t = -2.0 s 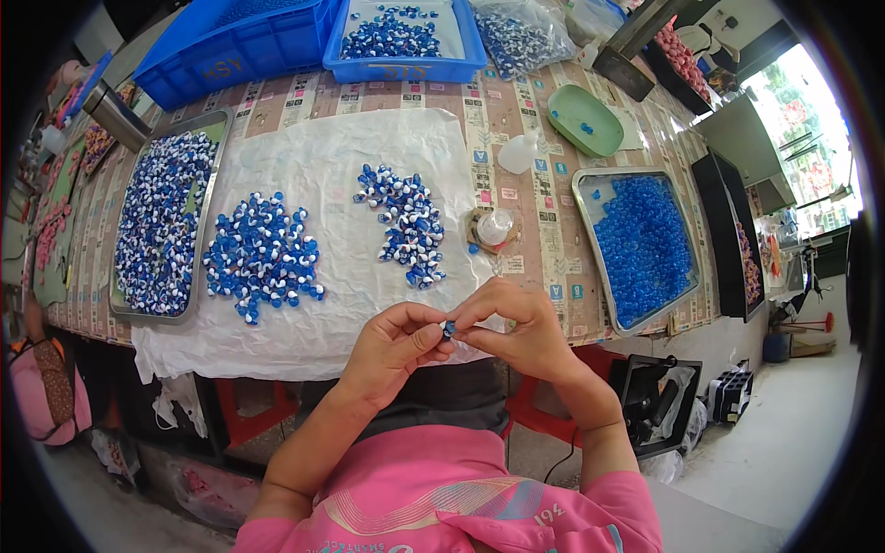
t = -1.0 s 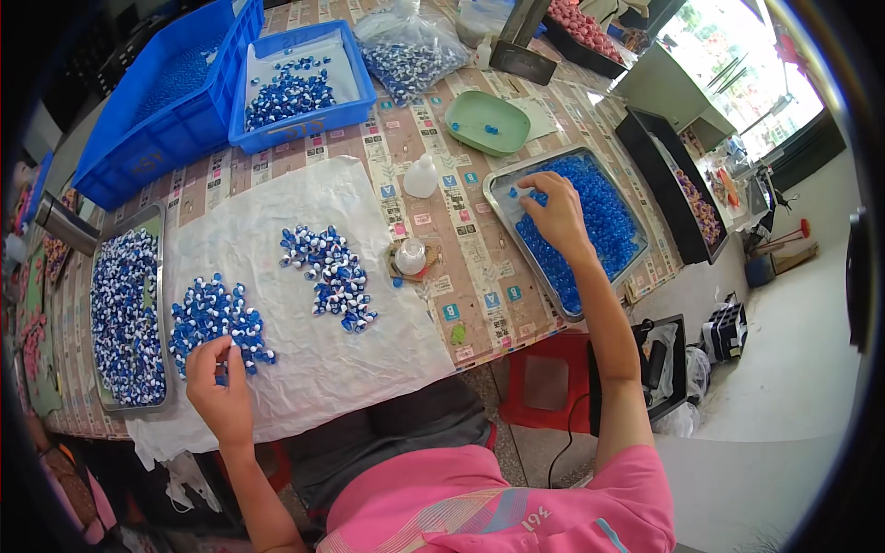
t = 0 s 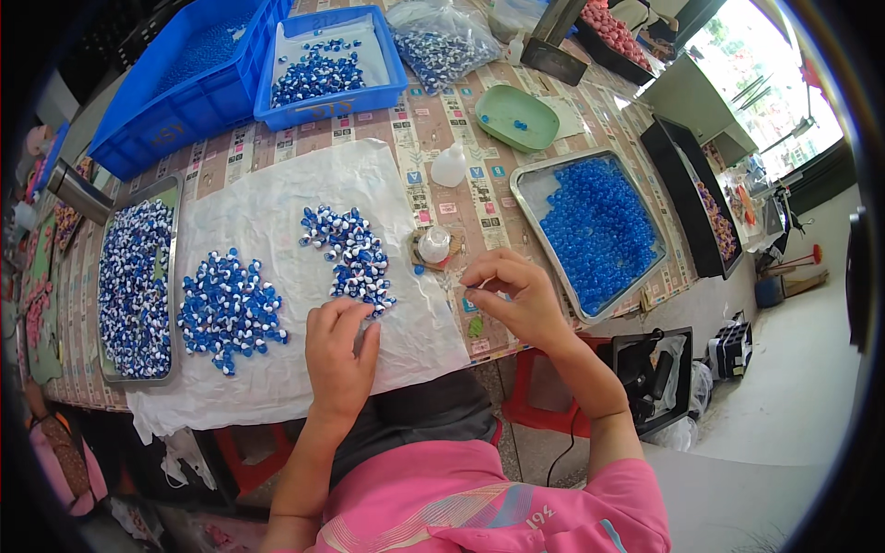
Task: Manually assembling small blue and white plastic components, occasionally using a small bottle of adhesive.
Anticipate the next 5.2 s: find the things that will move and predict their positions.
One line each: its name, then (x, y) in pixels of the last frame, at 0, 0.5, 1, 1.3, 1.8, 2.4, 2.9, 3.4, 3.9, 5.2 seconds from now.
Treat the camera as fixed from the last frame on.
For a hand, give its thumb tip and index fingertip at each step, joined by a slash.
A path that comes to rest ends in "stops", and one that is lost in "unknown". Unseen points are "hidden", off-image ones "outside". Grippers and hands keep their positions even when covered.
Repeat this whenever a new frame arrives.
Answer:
translucent blue plastic cap: (466, 289) (453, 301) (460, 288) (446, 255) (424, 247) (392, 354) (389, 359) (394, 358) (386, 353) hidden
blue and white plastic piece: hidden hidden hidden (372, 347) (376, 364) (387, 355) (388, 361) (391, 361) (382, 356) hidden
left hand: (373, 329)/(368, 308) (360, 336)/(361, 323) (360, 340)/(360, 322) (368, 357)/(367, 338) (362, 363)/(370, 348) (371, 355)/(380, 341) (371, 359)/(381, 348) (377, 359)/(385, 352) (367, 355)/(375, 345) (226, 314)/(224, 297)
right hand: (473, 295)/(470, 276) (461, 309)/(452, 293) (468, 295)/(461, 281) (457, 259)/(452, 248) (433, 253)/(428, 241) (406, 359)/(398, 349) (402, 363)/(397, 353) (411, 364)/(407, 356) (398, 359)/(391, 347) (570, 203)/(566, 191)

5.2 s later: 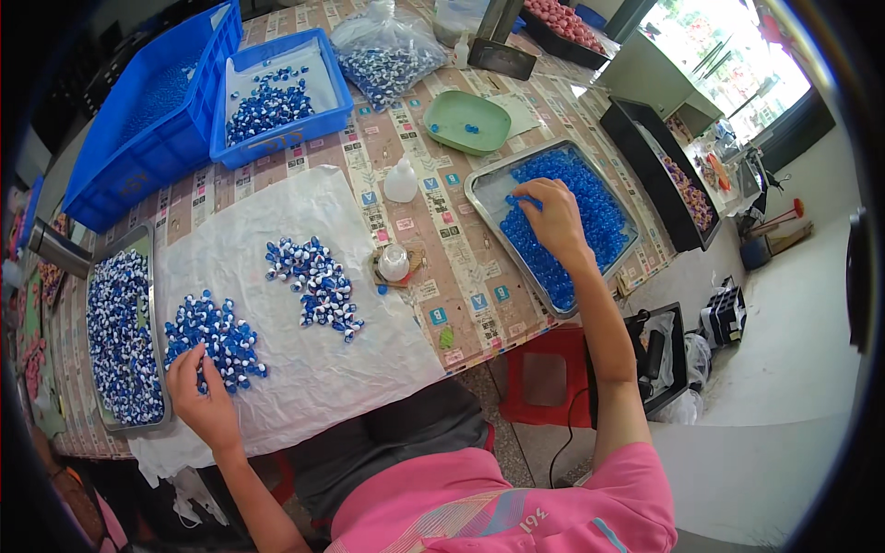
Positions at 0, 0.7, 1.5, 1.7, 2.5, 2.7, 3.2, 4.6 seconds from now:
translucent blue plastic cap: hidden (475, 245) (401, 356) (398, 352) (382, 273) (374, 275) (350, 374) (345, 367)
left hand: (202, 361)/(197, 346) (303, 366)/(303, 354) (341, 360)/(339, 348) (352, 371)/(350, 361) (340, 383)/(346, 367) (341, 385)/(345, 368) (345, 387)/(347, 364) (340, 382)/(339, 360)
right hand: (524, 204)/(518, 193) (482, 246)/(477, 233) (411, 364)/(399, 346) (409, 363)/(398, 347) (392, 279)/(381, 264) (383, 276)/(374, 265) (367, 378)/(360, 371) (413, 334)/(404, 320)

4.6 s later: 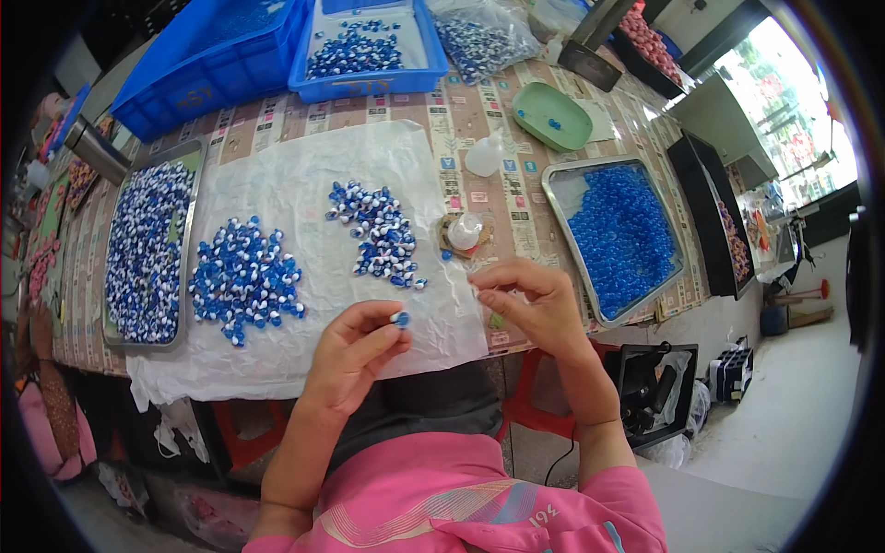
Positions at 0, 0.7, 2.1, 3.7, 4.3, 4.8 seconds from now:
left hand: (396, 335)/(398, 311) (259, 290)/(255, 271) (368, 276)/(372, 258) unknown
right hand: (484, 299)/(478, 282) (584, 221)/(578, 210) (588, 227)/(582, 218) (479, 303)/(476, 283) (478, 299)/(471, 278) (474, 295)/(467, 274)

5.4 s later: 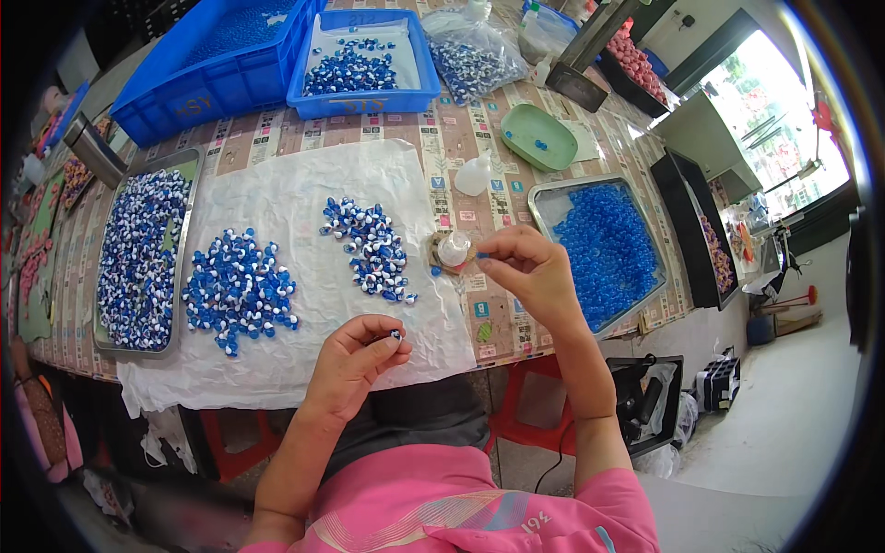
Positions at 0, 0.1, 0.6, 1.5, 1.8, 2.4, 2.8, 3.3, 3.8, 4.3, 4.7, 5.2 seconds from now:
translucent blue plastic cap: (481, 256) (477, 249) (459, 244) (400, 333) (401, 336) (414, 342) (337, 303) hidden hidden hidden hidden hidden
blue and white plastic piece: (396, 335) (395, 334) (392, 340) (395, 335) (396, 336) (409, 341) (332, 301) hidden hidden hidden hidden hidden
translucent blue plastic cap: hidden hidden hidden hidden hidden hidden hidden hidden (545, 252) (499, 293) (491, 301) (482, 244)
left hand: (391, 342)/(394, 325) (391, 342)/(394, 326) (385, 346)/(390, 329) (383, 340)/(387, 325) (386, 344)/(389, 326) (405, 349)/(403, 334) (324, 307)/(325, 297) (266, 286)/(265, 271) (371, 310)/(375, 297) (354, 304)/(357, 291) (358, 285)/(362, 274) (368, 321)/(375, 306)
right hand: (484, 268)/(481, 251) (480, 257)/(478, 242) (465, 250)/(459, 236) (409, 343)/(402, 324) (411, 346)/(406, 327) (424, 347)/(416, 332) (524, 267)/(524, 252) (569, 228)/(567, 218) (544, 263)/(541, 248) (500, 305)/(499, 283) (497, 312)/(494, 296) (487, 254)/(485, 238)

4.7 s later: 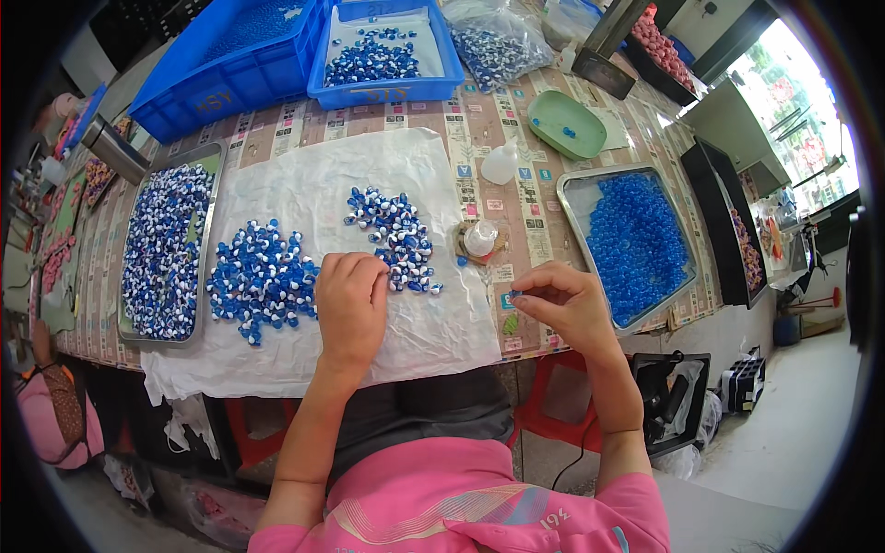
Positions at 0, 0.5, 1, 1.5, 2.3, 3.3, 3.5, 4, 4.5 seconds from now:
translucent blue plastic cap: (514, 293) (505, 235) (476, 235) (438, 327) (439, 338) (443, 327) (346, 287) hidden hidden
blue and white plastic piece: hidden hidden (415, 337) (429, 330) (432, 338) (436, 324) (339, 286) hidden hidden
left hand: (379, 277)/(383, 265) (389, 313)/(396, 298) (408, 338)/(415, 324) (415, 335)/(424, 314) (422, 343)/(430, 327) (434, 334)/(435, 322) (333, 294)/(332, 279) (287, 277)/(286, 261) (413, 310)/(420, 295)
right hand: (520, 304)/(517, 288) (510, 245)/(508, 229) (485, 241)/(482, 228) (451, 336)/(446, 321) (449, 348)/(449, 336) (479, 334)/(472, 314) (579, 243)/(578, 227) (596, 214)/(596, 203) (551, 277)/(550, 260)

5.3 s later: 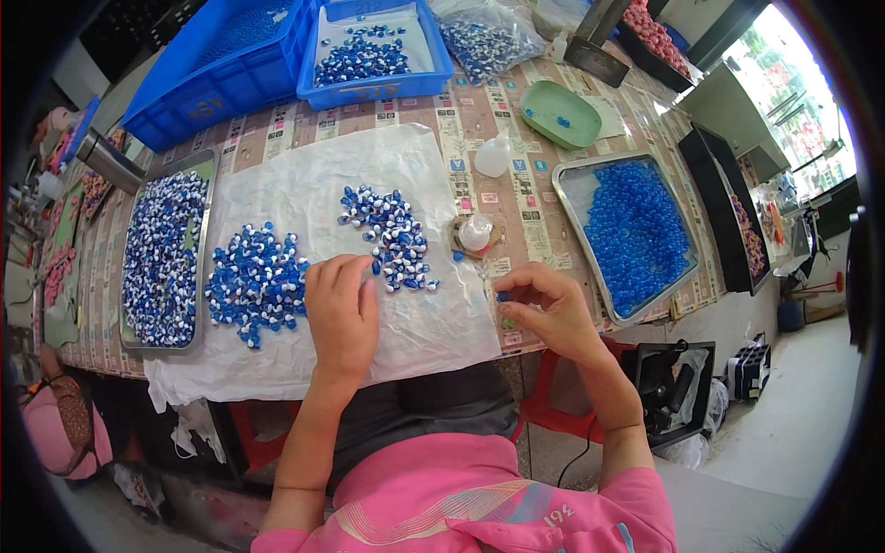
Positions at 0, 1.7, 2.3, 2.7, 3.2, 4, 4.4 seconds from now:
translucent blue plastic cap: (503, 296) (488, 260) (463, 231) (452, 269) (426, 331) (437, 336) (314, 292)
blue and white plastic piece: hidden (426, 325) (421, 330) (420, 328) (422, 330) (433, 335) (307, 290)
left hand: (369, 285)/(368, 263) (414, 330)/(422, 311) (410, 333)/(417, 316) (408, 332)/(417, 316) (411, 334)/(420, 317) (421, 335)/(428, 325) (307, 303)/(307, 293)
right hand: (505, 311)/(500, 290) (494, 272)/(489, 257) (470, 236)/(464, 222) (463, 276)/(456, 261) (440, 335)/(431, 321) (451, 343)/(446, 333) (568, 237)/(566, 222)

